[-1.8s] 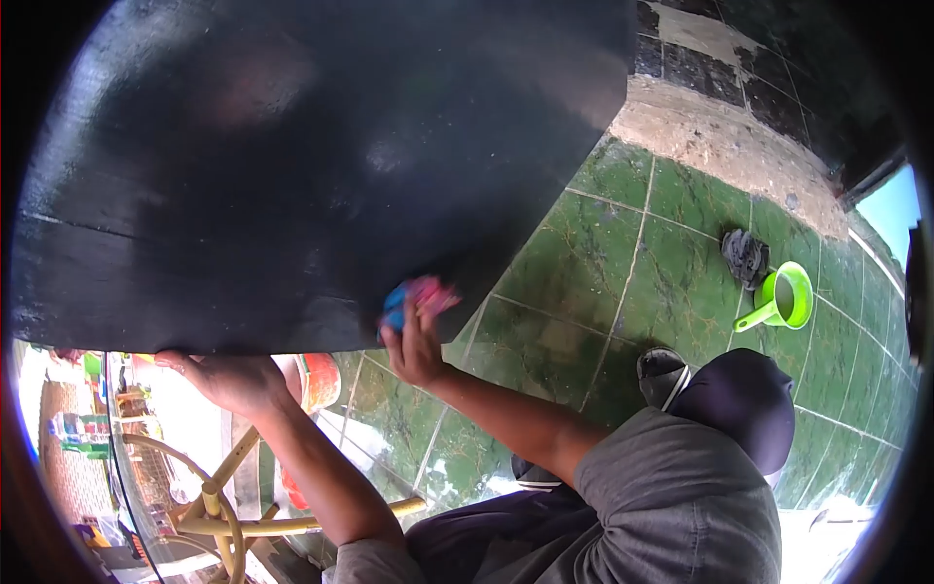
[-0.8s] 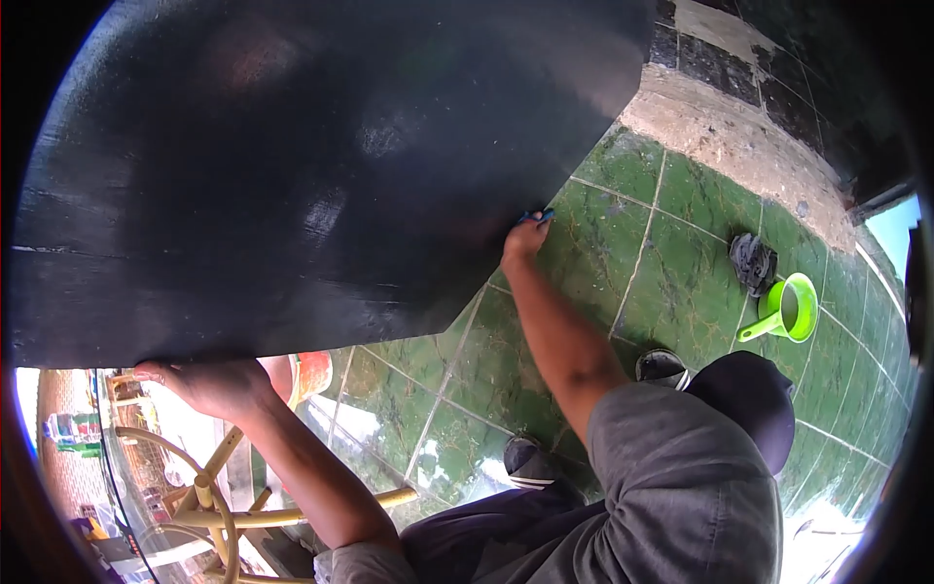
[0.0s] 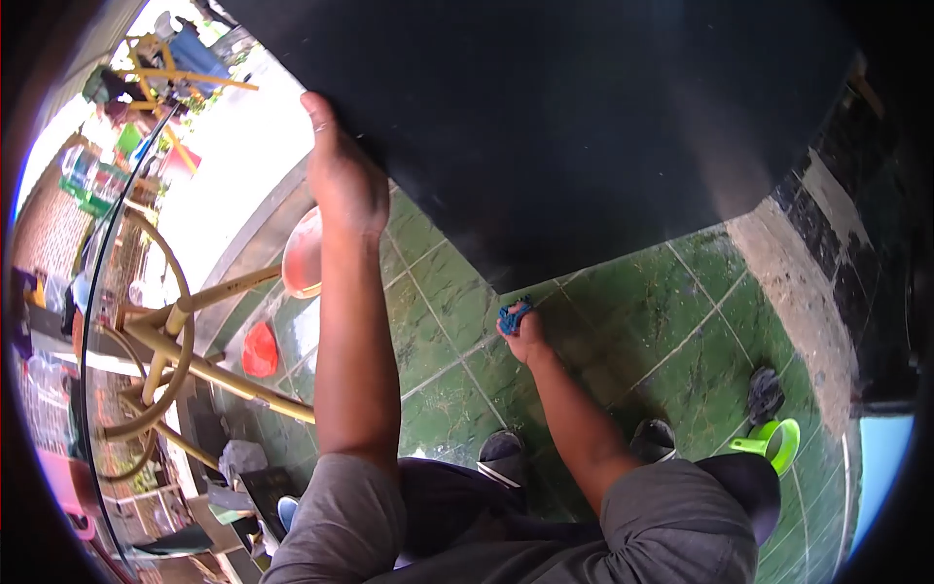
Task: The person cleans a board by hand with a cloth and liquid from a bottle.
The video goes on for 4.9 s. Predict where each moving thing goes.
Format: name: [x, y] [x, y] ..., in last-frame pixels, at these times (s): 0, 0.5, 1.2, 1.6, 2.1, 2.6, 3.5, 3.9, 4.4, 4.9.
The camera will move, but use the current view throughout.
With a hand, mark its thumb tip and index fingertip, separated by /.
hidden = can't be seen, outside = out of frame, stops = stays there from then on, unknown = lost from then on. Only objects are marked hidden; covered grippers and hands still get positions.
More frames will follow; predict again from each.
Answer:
large black board: [562, 95] [536, 25] [519, 53] [506, 62] [509, 78] [534, 78] [557, 1] outside outside [597, 21]
blue multicolored cloth: [514, 317] [458, 247] [473, 247] [517, 291] [569, 249] [566, 208] [745, 139] [571, 109] [623, 161] [807, 98]
left hand: [306, 93]/[336, 61] [304, 96]/[357, 61] [301, 102]/[355, 64] [299, 99]/[361, 62] [310, 93]/[348, 56] [312, 96]/[345, 61] unknown
right hand: [511, 307]/[510, 307] [467, 230]/[449, 234] [493, 245]/[478, 240] [525, 277]/[523, 275] [577, 243]/[575, 238] [583, 208]/[570, 197] [740, 126]/[750, 123] [555, 140]/[572, 107] [582, 161]/[595, 139] [792, 95]/[809, 98]

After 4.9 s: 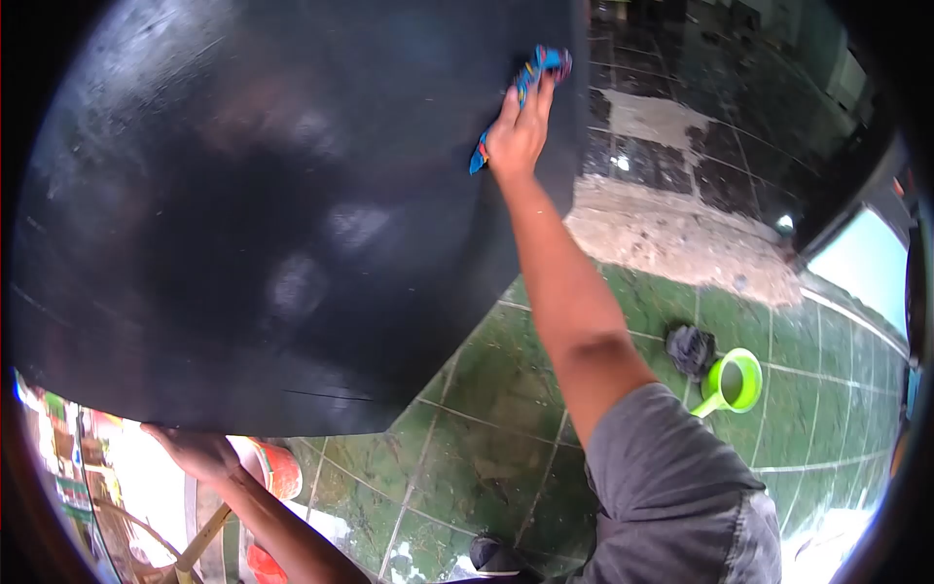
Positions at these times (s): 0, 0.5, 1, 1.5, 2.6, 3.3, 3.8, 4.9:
large black board: [292, 197] [338, 256] [343, 249] [263, 178] hidden hidden hidden hidden
blue multicolored cloth: [528, 85] [603, 297] [741, 381] hidden hidden hidden hidden hidden
gray cloth: [690, 349] [690, 349] [690, 349] [698, 347] [630, 10] hidden hidden hidden
right hand: [508, 100]/[532, 81] [586, 263]/[591, 265] [744, 365]/[748, 364] [680, 377]/[663, 347] outside unknown

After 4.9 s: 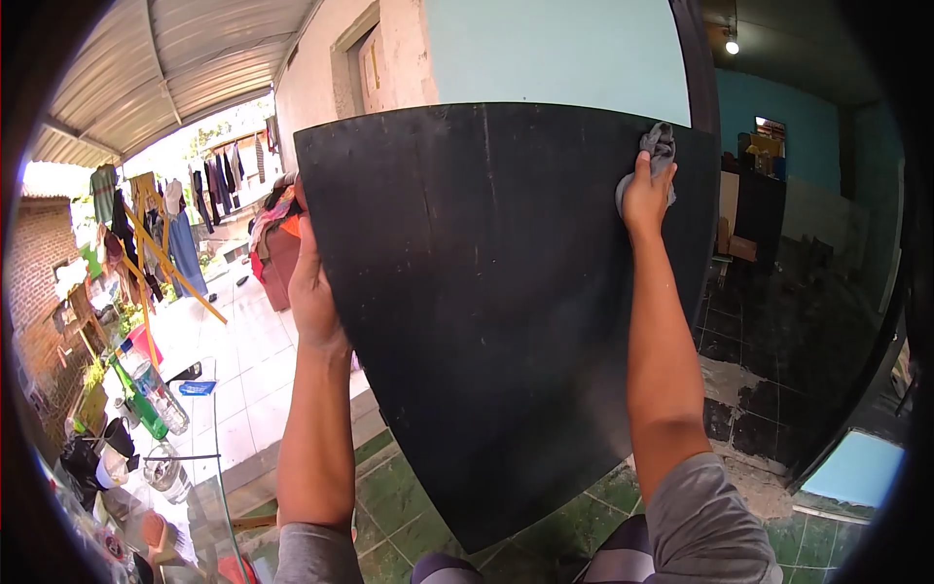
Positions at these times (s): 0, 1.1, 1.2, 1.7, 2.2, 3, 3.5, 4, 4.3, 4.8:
large black board: [496, 299] [491, 302] [490, 294] [502, 290] [518, 297] [513, 284] [513, 277] [513, 280] [514, 286] [527, 304]
gray cloth: [651, 161] [401, 105] [404, 137] [661, 202] [537, 440] [609, 285] [646, 313] [591, 472] [637, 452] [709, 454]
right hand: [632, 149]/[660, 140] [373, 151]/[369, 84] [376, 212]/[364, 147] [626, 215]/[649, 198] [574, 440]/[545, 430] [574, 303]/[614, 269] [631, 318]/[650, 308] [599, 469]/[587, 455] [638, 453]/[643, 434] [702, 462]/[713, 447]

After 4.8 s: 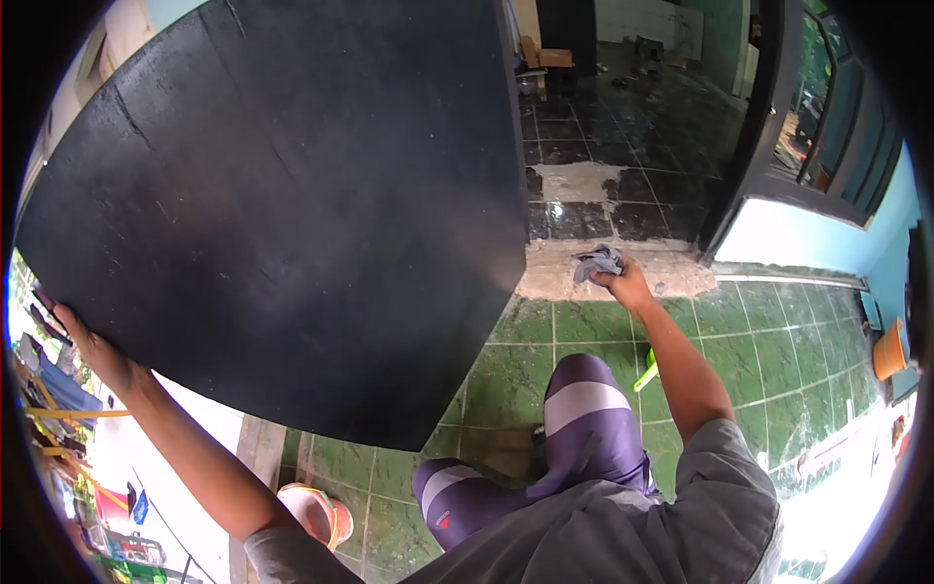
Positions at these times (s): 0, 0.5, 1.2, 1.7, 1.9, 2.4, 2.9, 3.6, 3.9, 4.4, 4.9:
large black board: [299, 212] [294, 188] [295, 167] [305, 161] [295, 151] [305, 145] [316, 157] [297, 181] [291, 191] [302, 186] [318, 181]
gray cloth: [597, 264] [478, 136] [361, 35] [318, 41] outside outside [497, 89] [385, 159] [425, 179] [367, 293] [397, 216]
left hand: [63, 313]/[78, 272] [61, 322]/[77, 285] [57, 342]/[66, 310] [61, 357]/[66, 325] [80, 349]/[62, 334] [87, 364]/[61, 342] [113, 369]/[54, 356] [57, 368]/[66, 327] [59, 366]/[68, 320] [57, 365]/[66, 321] [59, 360]/[66, 327]
right hand: [594, 275]/[599, 255] [483, 141]/[488, 118] [381, 35]/[371, 11] [325, 53]/[314, 21] outside outside [483, 100]/[496, 88] [371, 210]/[380, 172] [428, 191]/[432, 172] [378, 300]/[370, 282] [373, 243]/[387, 205]

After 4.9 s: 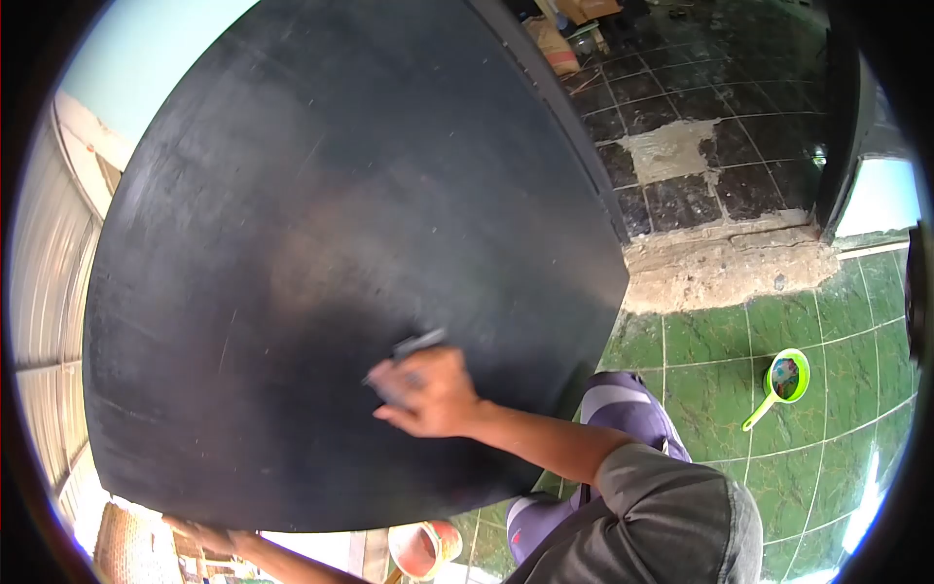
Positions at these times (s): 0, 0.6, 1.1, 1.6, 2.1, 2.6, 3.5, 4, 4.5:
large black board: [350, 277] hidden hidden hidden [319, 292] [296, 322] [231, 449] [220, 485] [215, 490]
gray cloth: [409, 359] [605, 230] [587, 247] [422, 215] [323, 334] [271, 450] [297, 516] [343, 530] [252, 502]
right hand: [390, 393]/[389, 357] [601, 223]/[603, 220] [590, 246]/[597, 233] [431, 254]/[422, 214] [359, 337]/[332, 305] [318, 449]/[280, 436] [328, 506]/[301, 515] [359, 523]/[334, 530] [297, 531]/[266, 531]

